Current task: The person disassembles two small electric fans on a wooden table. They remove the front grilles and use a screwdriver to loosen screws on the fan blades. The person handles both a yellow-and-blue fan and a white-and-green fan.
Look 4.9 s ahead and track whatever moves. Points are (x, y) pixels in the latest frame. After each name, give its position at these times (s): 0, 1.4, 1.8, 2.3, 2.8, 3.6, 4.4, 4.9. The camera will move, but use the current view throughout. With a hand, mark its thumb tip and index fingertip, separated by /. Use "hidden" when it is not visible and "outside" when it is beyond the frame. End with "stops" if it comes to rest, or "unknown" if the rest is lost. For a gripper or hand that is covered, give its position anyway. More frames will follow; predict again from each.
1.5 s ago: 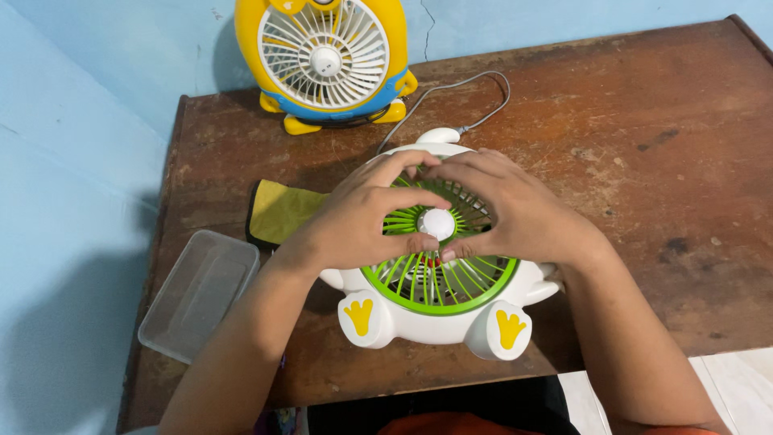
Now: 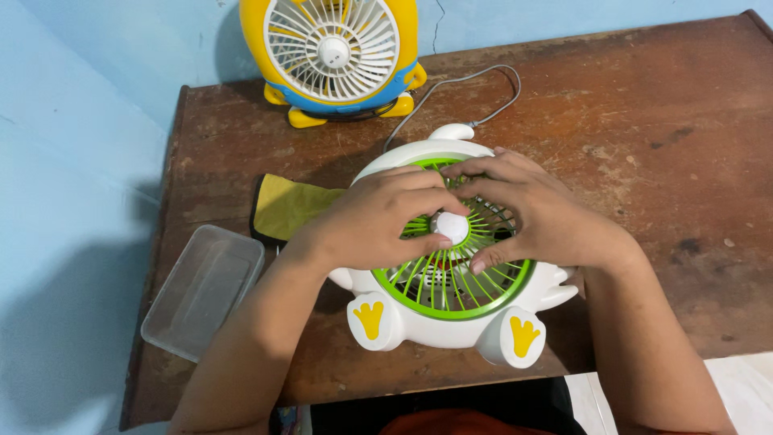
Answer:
left hand: (449, 250)/(456, 215) (446, 258)/(440, 213) (452, 253)/(443, 214) (452, 257)/(445, 214) (449, 253)/(449, 213) (443, 255)/(460, 211) (452, 270)/(444, 210) (424, 197)/(426, 205)
right hand: (477, 276)/(453, 199) (472, 276)/(451, 196) (472, 277)/(453, 198) (471, 277)/(450, 199) (472, 278)/(452, 199) (472, 275)/(454, 197) (473, 281)/(450, 198) (462, 245)/(452, 202)

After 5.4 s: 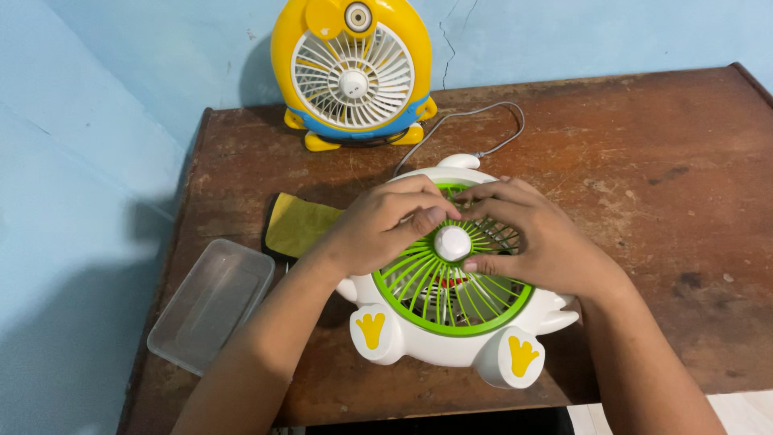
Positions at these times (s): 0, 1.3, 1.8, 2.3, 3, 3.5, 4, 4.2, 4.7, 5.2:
white round grille cap: (453, 243) (411, 246) (420, 233) (472, 223) (631, 239) (648, 243) (635, 255) (652, 249) hidden hidden
left hand: (446, 214)/(454, 217) (446, 219)/(447, 209) (417, 255)/(435, 218) (471, 246)/(478, 203) (633, 258)/(636, 213) (640, 245)/(658, 221) (625, 269)/(636, 239) (624, 260)/(628, 248) (558, 228)/(560, 203) (388, 243)/(387, 214)
right hand: (469, 272)/(465, 219) (479, 247)/(462, 216) (483, 239)/(463, 210) (491, 221)/(486, 195) (625, 264)/(635, 222) (640, 261)/(656, 229) (632, 276)/(644, 246) (644, 271)/(656, 239) (589, 250)/(598, 218) (493, 236)/(468, 200)

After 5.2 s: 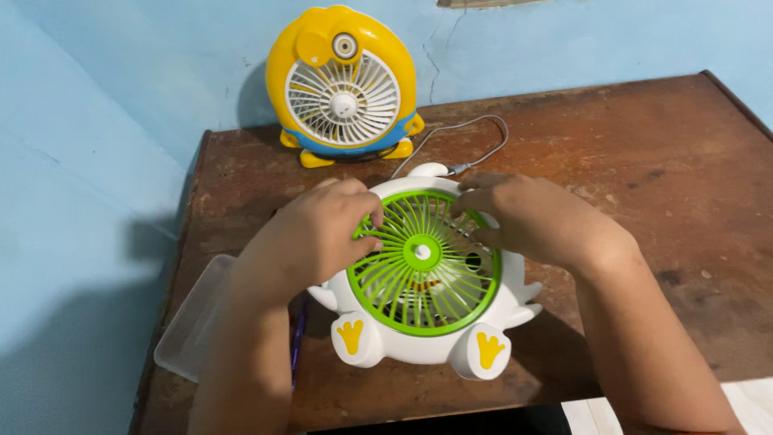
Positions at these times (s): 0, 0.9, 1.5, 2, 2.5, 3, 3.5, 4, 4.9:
white duck-shaped fan body: (423, 268) (423, 268) (421, 267) (418, 252) (413, 255) (416, 253) (415, 257) (420, 252) (424, 248)
green round fan grille: (422, 255) (418, 252) (420, 253) (416, 238) (412, 242) (415, 239) (416, 240) (418, 240) (423, 240)
left hand: (376, 251)/(374, 223) (353, 259)/(351, 240) (355, 264)/(354, 235) (358, 244)/(362, 215) (352, 248)/(356, 227) (358, 246)/(359, 226) (354, 250)/(356, 230) (360, 246)/(361, 229) (373, 263)/(364, 234)
right hand: (475, 240)/(451, 208) (477, 242)/(455, 214) (483, 251)/(450, 212) (474, 237)/(451, 204) (478, 243)/(454, 219) (468, 241)/(451, 213) (479, 240)/(455, 212) (483, 236)/(466, 212) (504, 256)/(476, 212)

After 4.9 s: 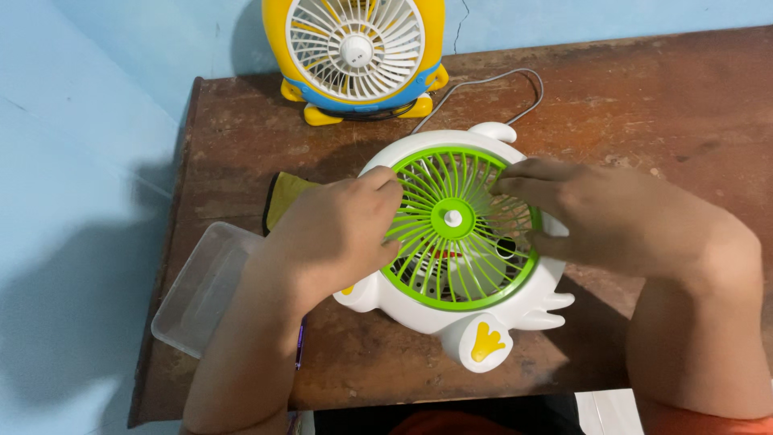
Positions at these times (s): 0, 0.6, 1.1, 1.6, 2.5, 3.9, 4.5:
white duck-shaped fan body: (454, 232) (454, 232) (457, 238) (458, 231) (453, 214) (451, 226) (464, 227)
green round fan grille: (453, 220) (456, 219) (459, 212) (459, 210) (454, 193) (454, 218) (461, 222)
left hand: (396, 247)/(387, 213) (395, 254)/(392, 212) (390, 243)/(388, 197) (393, 239)/(394, 194) (395, 227)/(390, 181) (409, 249)/(396, 228) (419, 275)/(395, 241)
right hand: (547, 242)/(515, 189) (537, 241)/(514, 191) (530, 235)/(503, 179) (525, 235)/(507, 179) (527, 215)/(505, 160) (531, 238)/(527, 207) (520, 273)/(524, 228)

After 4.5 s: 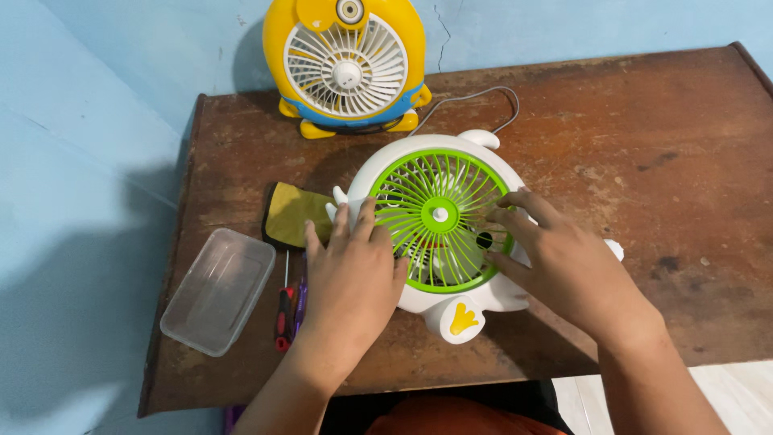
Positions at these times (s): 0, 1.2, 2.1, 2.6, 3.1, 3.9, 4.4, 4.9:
green round fan grille: (440, 215) (447, 208) (451, 196) (456, 187) (506, 174) (615, 178) (602, 188) (612, 223)
white round grille cap: (614, 250) (614, 250) (614, 250) (614, 250) (614, 250) (614, 250) (620, 247) (674, 264)
left hand: (403, 264)/(382, 234) (408, 245)/(389, 230) (406, 240)/(388, 223) (415, 229)/(398, 210) (456, 206)/(445, 185) (574, 174)/(568, 155) (576, 161)/(600, 133) (589, 186)/(598, 180)
right hand: (491, 259)/(494, 219) (481, 249)/(468, 165) (495, 244)/(482, 150) (499, 227)/(488, 152) (562, 218)/(560, 162) (688, 236)/(686, 196) (629, 257)/(646, 229) (679, 271)/(702, 248)

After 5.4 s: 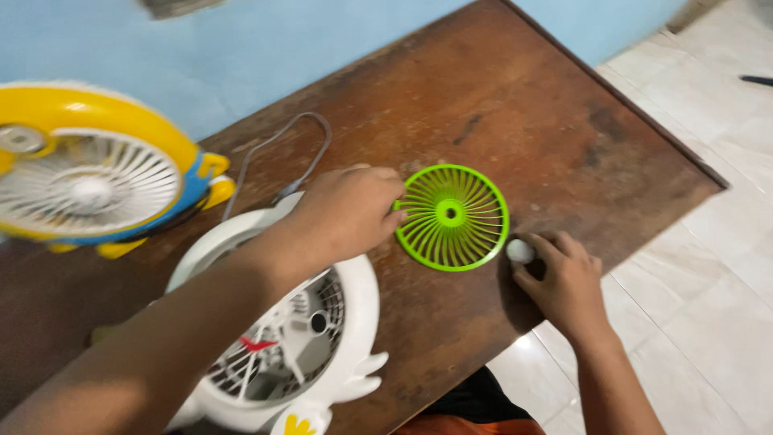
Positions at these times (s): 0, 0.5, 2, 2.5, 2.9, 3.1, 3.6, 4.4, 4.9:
white duck-shaped fan body: (271, 323) (271, 323) (266, 324) (253, 304) stops
white round grille cap: (521, 251) (501, 254) hidden (488, 250) stops
red and black screwdriver: outside outside outside outside outside outside outside outside (46, 428)
left hand: (403, 217)/(395, 205) (297, 305)/(296, 279) outside outside/(247, 418) outside outside outside outside outside/(18, 426)
right hand: (517, 269)/(524, 236) (496, 273)/(508, 247) (327, 303)/(307, 280) (305, 320)/(282, 303) outside outside outside outside (238, 347)/(221, 329)

